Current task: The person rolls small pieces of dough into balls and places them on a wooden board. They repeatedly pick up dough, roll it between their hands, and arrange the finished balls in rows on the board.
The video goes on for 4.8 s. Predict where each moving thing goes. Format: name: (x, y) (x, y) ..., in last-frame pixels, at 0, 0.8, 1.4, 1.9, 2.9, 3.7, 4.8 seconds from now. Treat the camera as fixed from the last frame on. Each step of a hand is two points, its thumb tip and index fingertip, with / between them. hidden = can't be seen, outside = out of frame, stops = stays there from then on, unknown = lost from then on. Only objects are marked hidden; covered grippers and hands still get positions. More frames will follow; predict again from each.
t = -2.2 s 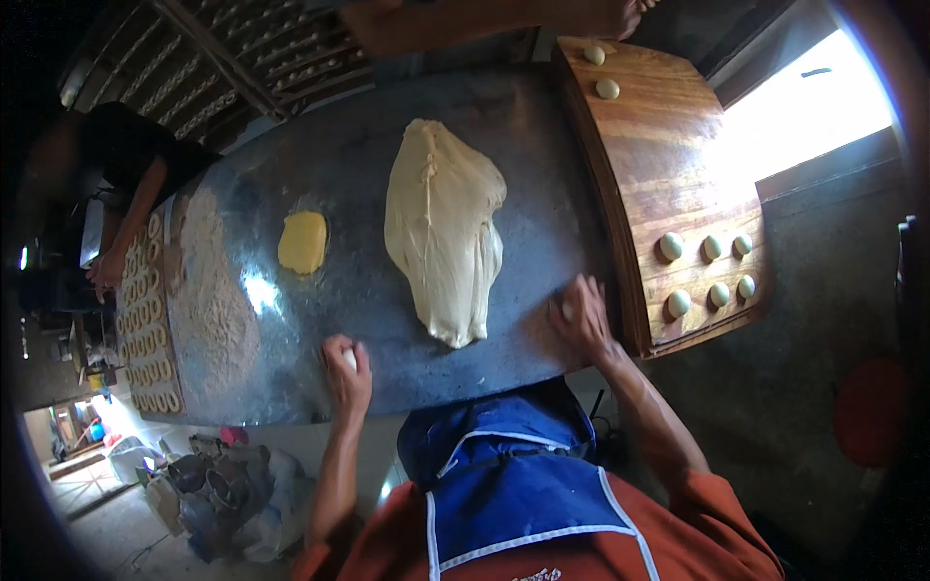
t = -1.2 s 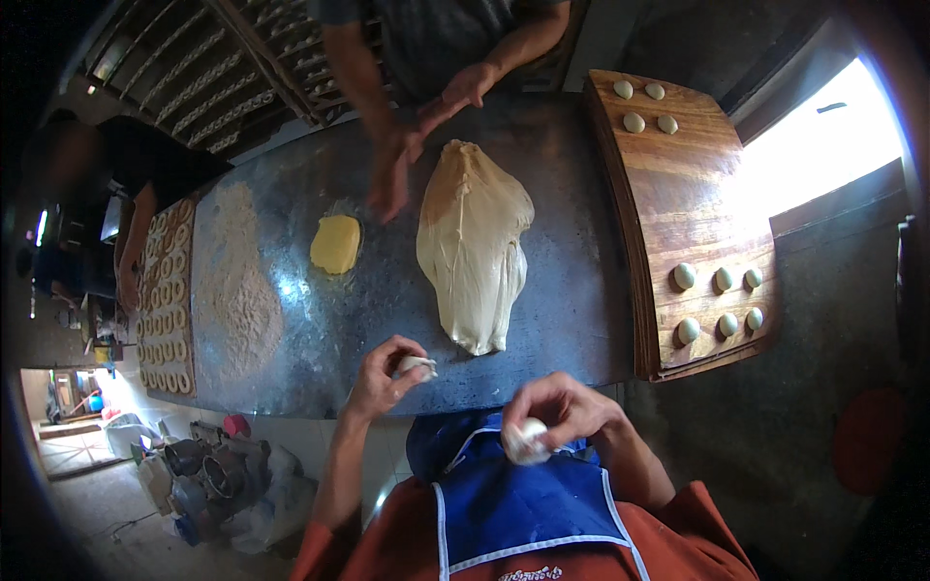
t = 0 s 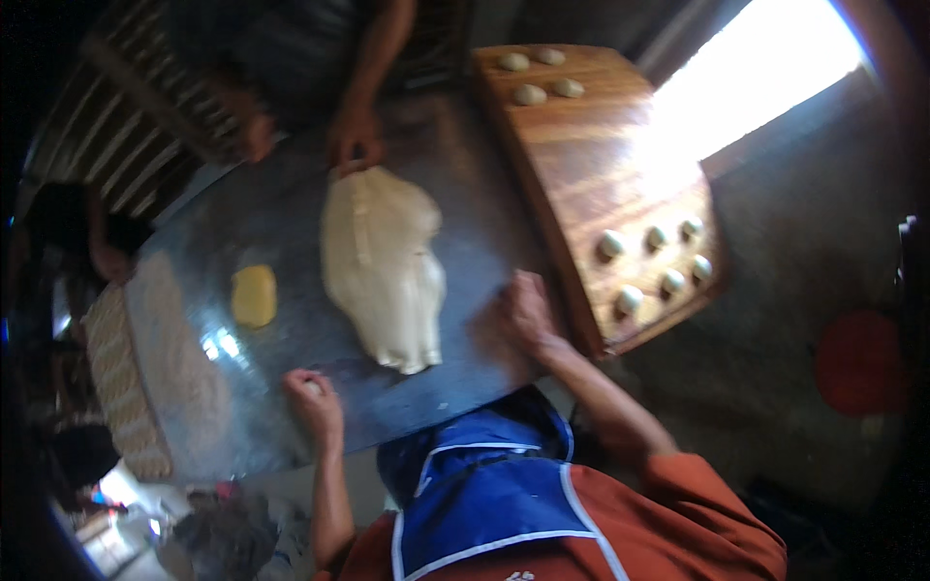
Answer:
small dough ball: (311, 388) (707, 205) (705, 213) stops
small dough ball: (516, 305) (703, 269) (715, 248) stops
small dough ball: hidden hidden hidden hidden (448, 397) (360, 423) (319, 371)
small dough ball: hidden hidden hidden hidden (476, 526) (453, 385) (456, 338)
left hand: (322, 381)/(312, 378) (699, 217)/(739, 189) (590, 322)/(588, 272) (387, 384)/(407, 384) (426, 341)/(440, 355) (368, 414)/(370, 405) (325, 363)/(310, 363)
right hand: (486, 334)/(487, 330) (699, 273)/(734, 254) (598, 280)/(550, 266) (422, 360)/(403, 317) (449, 507)/(456, 493) (445, 399)/(441, 387) (442, 343)/(458, 320)

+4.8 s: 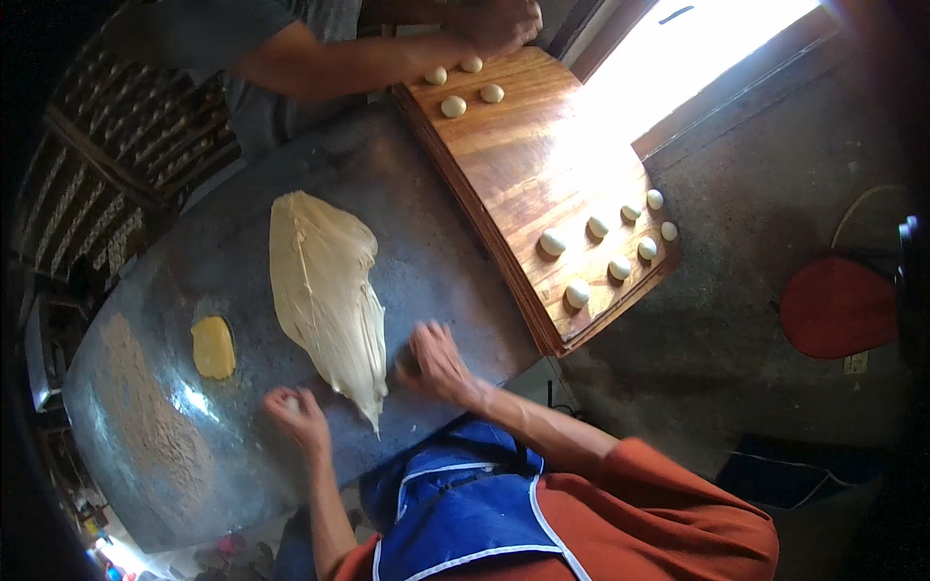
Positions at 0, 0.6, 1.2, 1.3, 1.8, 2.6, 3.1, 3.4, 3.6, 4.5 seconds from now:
small dough ball: (292, 404) (270, 397) (299, 426) (303, 425) (367, 479) (337, 427) (285, 403) (279, 421) (290, 443) (485, 148)
small dough ball: (421, 356) (445, 308) (476, 335) (444, 359) (472, 349) (458, 373) (440, 322) (466, 316) (478, 341) (538, 176)
left hand: (297, 395)/(282, 397) (285, 392)/(271, 395) (309, 429)/(300, 415) (318, 425)/(308, 410) (367, 478)/(364, 460) (338, 408)/(324, 410) (299, 393)/(286, 396) (287, 411)/(278, 414) (299, 433)/(292, 432) (474, 165)/(479, 109)
right hand: (408, 362)/(421, 337) (423, 334)/(435, 316) (453, 340)/(458, 336) (436, 357)/(438, 344) (411, 486)/(403, 486) (436, 365)/(448, 344) (430, 334)/(441, 321) (449, 321)/(458, 315) (458, 346)/(466, 341) (515, 204)/(572, 143)

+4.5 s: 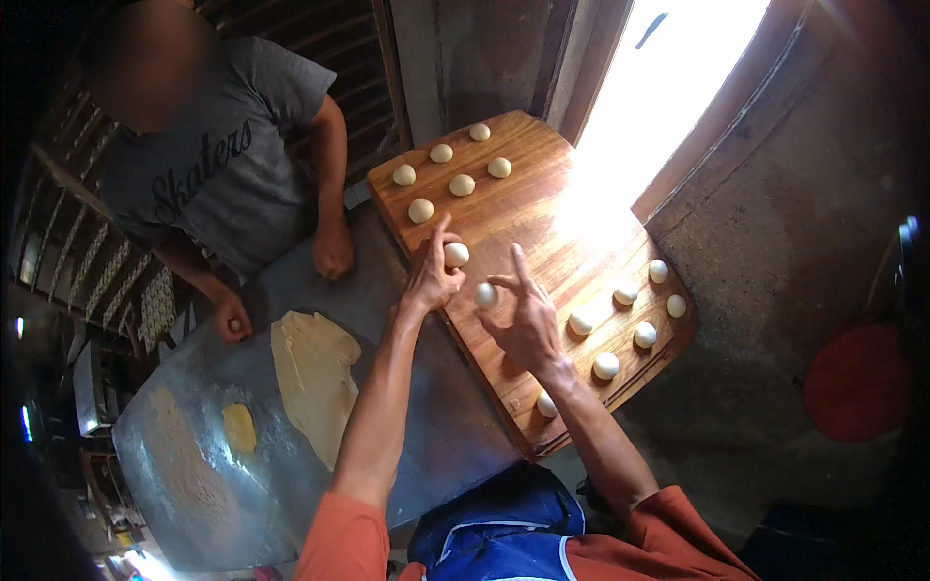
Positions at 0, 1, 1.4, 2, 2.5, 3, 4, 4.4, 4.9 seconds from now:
small dough ball: hidden hidden hidden hidden (320, 528) (335, 507) (333, 500) (305, 487) (310, 499)
small dough ball: hidden hidden (393, 477) (321, 497) (404, 477) (454, 457) (445, 458) (458, 422) (450, 453)
large dough mass: (315, 381) (324, 383) (327, 379) (346, 376) (323, 386) stops
left hand: (447, 272)/(442, 215) (366, 486)/(353, 473) (376, 447)/(394, 451) (387, 483)/(392, 482) (354, 520)/(347, 509) (340, 484)/(329, 483) (336, 481)/(324, 482) (323, 478)/(307, 477) (324, 490)/(310, 484)
right hand: (476, 319)/(523, 250) (362, 454)/(356, 466) (395, 491)/(400, 485) (317, 503)/(319, 499) (392, 489)/(394, 476) (436, 454)/(439, 437) (432, 454)/(435, 432) (441, 428)/(442, 413) (437, 438)/(439, 431)

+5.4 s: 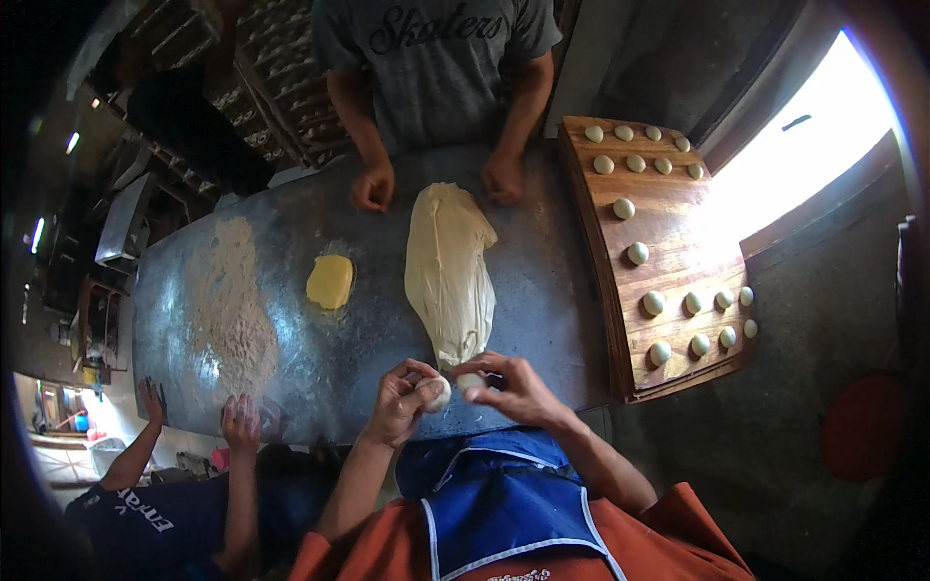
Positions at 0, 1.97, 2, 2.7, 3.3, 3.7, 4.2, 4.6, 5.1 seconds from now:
small dough ball: (433, 392) (356, 376) (359, 379) (691, 203) (694, 219) stops
small dough ball: (471, 382) (535, 350) (524, 354) (660, 305) (707, 262) stops
left hand: (435, 387)/(433, 375) (369, 382)/(360, 376) (372, 381)/(362, 375) (679, 218)/(707, 182) (614, 350)/(617, 300) (369, 387)/(367, 393) (333, 249)/(312, 233) (324, 371)/(328, 314) (409, 311)/(406, 285)
right hand: (467, 387)/(458, 372) (524, 365)/(533, 359) (517, 371)/(525, 364) (662, 301)/(690, 280) (632, 294)/(571, 293) (474, 368)/(475, 327) (476, 454)/(466, 395) (345, 383)/(358, 327) (454, 409)/(430, 382)

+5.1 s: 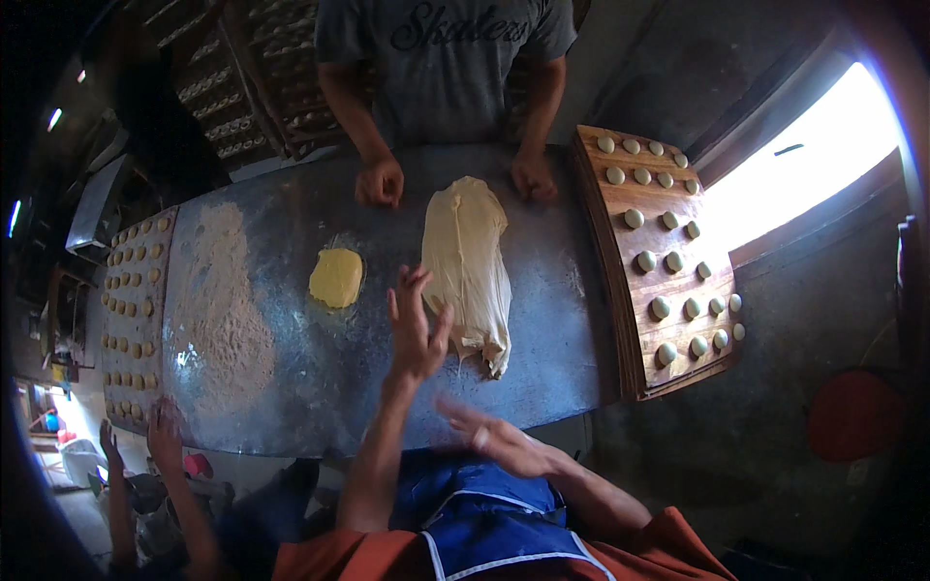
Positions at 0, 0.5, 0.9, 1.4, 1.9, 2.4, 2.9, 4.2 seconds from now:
small dough ball: hidden hidden hidden (509, 396) (547, 439) (414, 361) (413, 385) (375, 391)
small dough ball: hidden hidden hidden (556, 479) (529, 404) (511, 357) (558, 385) (563, 367)
left hand: (450, 309)/(439, 281) (485, 359)/(498, 370) (492, 375)/(507, 419) (498, 342)/(505, 352) (548, 428)/(538, 437) (421, 350)/(402, 344) (422, 369)/(411, 367) (388, 385)/(381, 382)
right hand: (481, 411)/(459, 383) (507, 392)/(505, 372) (495, 352)/(488, 371) (550, 474)/(534, 457) (422, 379)/(428, 374) (500, 359)/(518, 339) (540, 371)/(554, 349) (543, 363)/(555, 355)

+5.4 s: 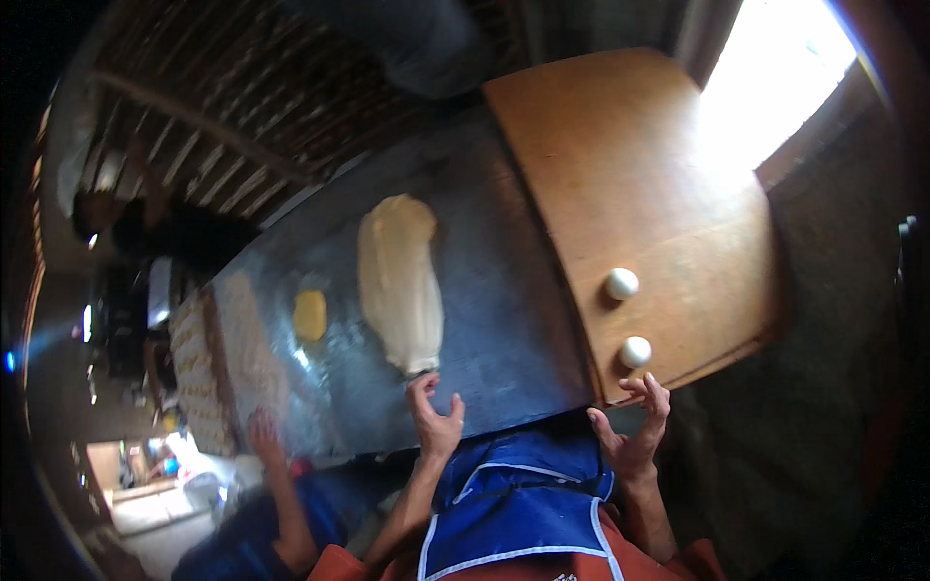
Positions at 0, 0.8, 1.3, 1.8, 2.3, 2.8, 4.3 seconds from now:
small dough ball: hidden hidden hidden (382, 436) (371, 395) (392, 389) (360, 403)
small dough ball: hidden hidden (380, 381) (500, 402) (526, 373) (481, 370) (530, 367)
left hand: (455, 395)/(436, 370) (440, 366)/(458, 367) (440, 380)/(451, 380) (399, 431)/(386, 416) (385, 386)/(369, 385) (393, 377)/(381, 380) (366, 410)/(370, 398)
right hand: (585, 411)/(645, 374) (445, 381)/(455, 380) (374, 385)/(372, 382) (487, 416)/(475, 388) (503, 380)/(511, 364) (474, 369)/(483, 357) (525, 371)/(529, 358)

